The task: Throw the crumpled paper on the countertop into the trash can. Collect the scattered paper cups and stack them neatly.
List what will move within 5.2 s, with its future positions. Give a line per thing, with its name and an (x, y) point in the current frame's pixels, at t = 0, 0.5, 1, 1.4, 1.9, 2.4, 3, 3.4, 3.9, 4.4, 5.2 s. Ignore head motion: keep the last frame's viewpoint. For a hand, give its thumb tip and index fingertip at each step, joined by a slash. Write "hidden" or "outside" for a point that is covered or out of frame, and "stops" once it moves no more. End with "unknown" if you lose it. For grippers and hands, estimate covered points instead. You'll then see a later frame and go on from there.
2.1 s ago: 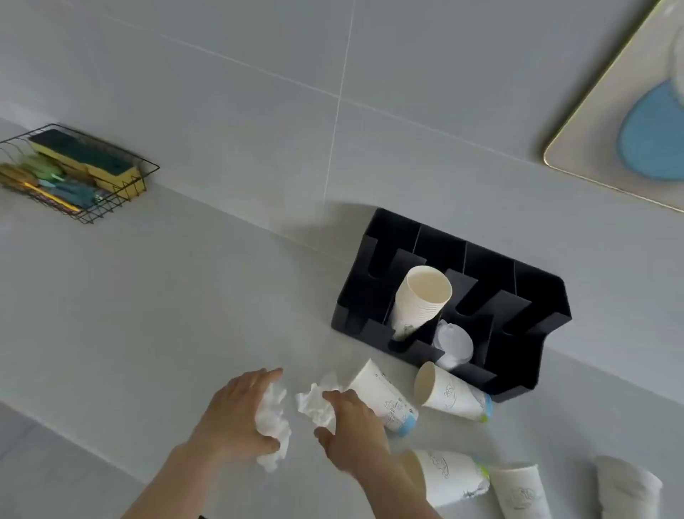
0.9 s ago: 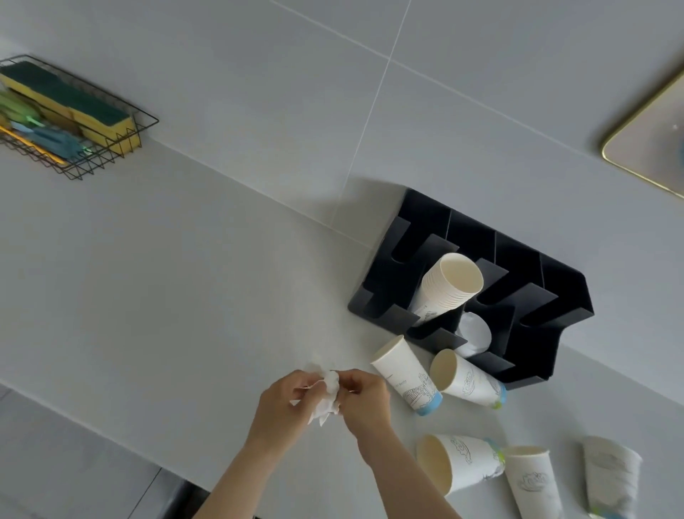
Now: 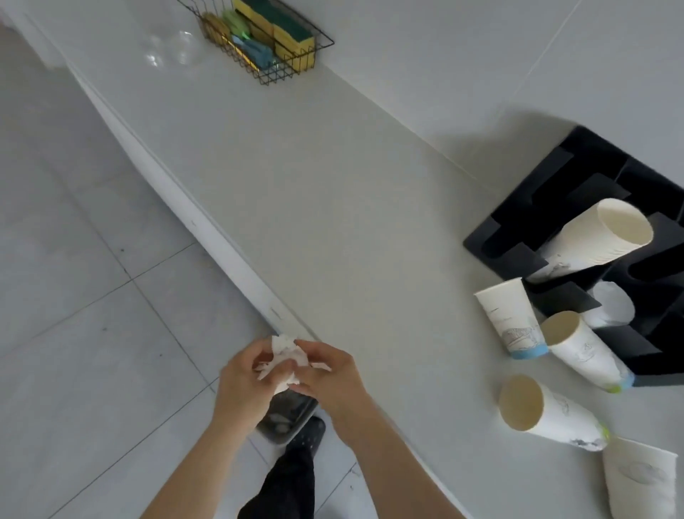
crumpled white paper: (283, 362) (273, 416) (271, 392) (276, 369) hidden hidden hidden hidden hidden hidden hidden
crumpled white paper: (293, 362) (278, 414) (274, 390) hidden hidden hidden hidden hidden hidden hidden hidden
white printed paper cup: (552, 414) (552, 414) (552, 414) (552, 414) (552, 414) (552, 414) (535, 410) (519, 403) (525, 393) (526, 400) (455, 361)
white printed paper cup: (641, 480) (641, 480) (641, 480) (641, 480) (641, 480) (641, 480) (626, 472) (605, 460) (654, 436) (646, 415) (482, 349)
left hand: (295, 367)/(288, 357) (278, 424)/(274, 410) (271, 400)/(266, 389) (259, 396)/(246, 377) (252, 385)/(238, 339) (503, 399)/(491, 322) (592, 476)/(590, 374) (550, 421)/(563, 374) (581, 427)/(620, 368) (599, 473)/(615, 367) (515, 386)/(514, 301)
right hand: (292, 369)/(287, 352) (288, 421)/(283, 408) (282, 397)/(278, 383) (280, 396)/(292, 371) (270, 390)/(283, 346) (557, 436)/(580, 392) (664, 481)/outside (623, 452)/(681, 456) (667, 428)/outside (654, 436)/outside (501, 352)/(524, 322)

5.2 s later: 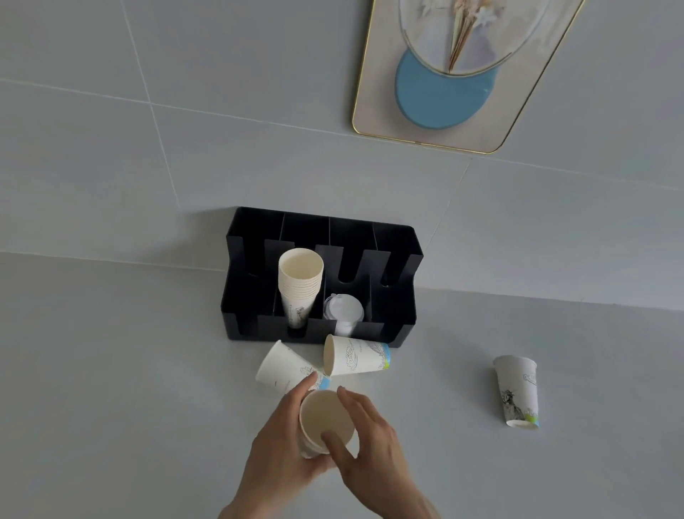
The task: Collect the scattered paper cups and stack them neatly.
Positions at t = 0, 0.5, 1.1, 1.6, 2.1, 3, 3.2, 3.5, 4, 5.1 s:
white printed paper cup: (318, 439) (317, 419) (330, 410) (324, 419) (328, 414) (340, 399) (342, 396) (342, 395) (343, 399) (406, 393)
white printed paper cup: (326, 421) (320, 406) (331, 402) hidden hidden hidden hidden hidden hidden hidden
white printed paper cup: (286, 370) (334, 359) (387, 331) (335, 392) (335, 395) (345, 384) (348, 384) (348, 386) hidden hidden
white printed paper cup: (356, 355) (356, 355) (356, 355) (356, 355) (356, 355) (419, 325) (396, 344) (380, 347) (356, 382) (441, 379)
white printed paper cup: (517, 391) (517, 391) (517, 391) (517, 391) (517, 391) (517, 391) (517, 391) (517, 391) (517, 391) (592, 423)
left hand: (346, 457)/(317, 376) (334, 440)/(312, 377) (344, 433)/(319, 371) (349, 433)/(320, 368) (351, 433)/(327, 362) (357, 421)/(338, 351) (361, 422)/(344, 350) (363, 425)/(346, 353) (364, 426)/(342, 341) (438, 410)/(427, 355)
right hand: (322, 434)/(336, 385) (338, 376)/(353, 336) (369, 367)/(405, 325) (324, 430)/(367, 348) (339, 401)/(352, 360) (401, 349)/(447, 298) (390, 371)/(417, 308) (366, 378)/(396, 305) (359, 398)/(373, 341) (566, 427)/(599, 433)

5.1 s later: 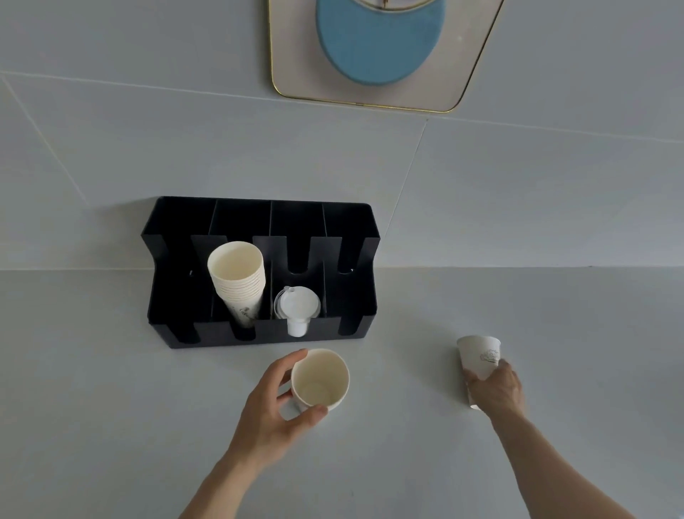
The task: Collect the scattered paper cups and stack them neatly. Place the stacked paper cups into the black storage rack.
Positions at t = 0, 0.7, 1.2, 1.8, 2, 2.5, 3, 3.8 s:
white printed paper cup: (317, 390) (322, 386) (320, 392) (319, 400) (320, 398) (286, 307) (222, 202) (231, 275)
white printed paper cup: (480, 366) (381, 323) (317, 379) (320, 381) (320, 378) (274, 259) (190, 121) (213, 236)
left hand: (326, 412)/(307, 356) (330, 408)/(311, 352) (325, 402)/(300, 345) (296, 378)/(301, 384) (296, 375)/(303, 384) (258, 251)/(263, 267) (184, 123)/(191, 147) (205, 245)/(209, 255)
right hand: (465, 373)/(494, 368) (368, 364)/(385, 324) (362, 397)/(361, 345) (354, 385)/(342, 383) (355, 380)/(343, 377) (325, 257)/(320, 264) (257, 135)/(262, 155) (261, 245)/(257, 245)

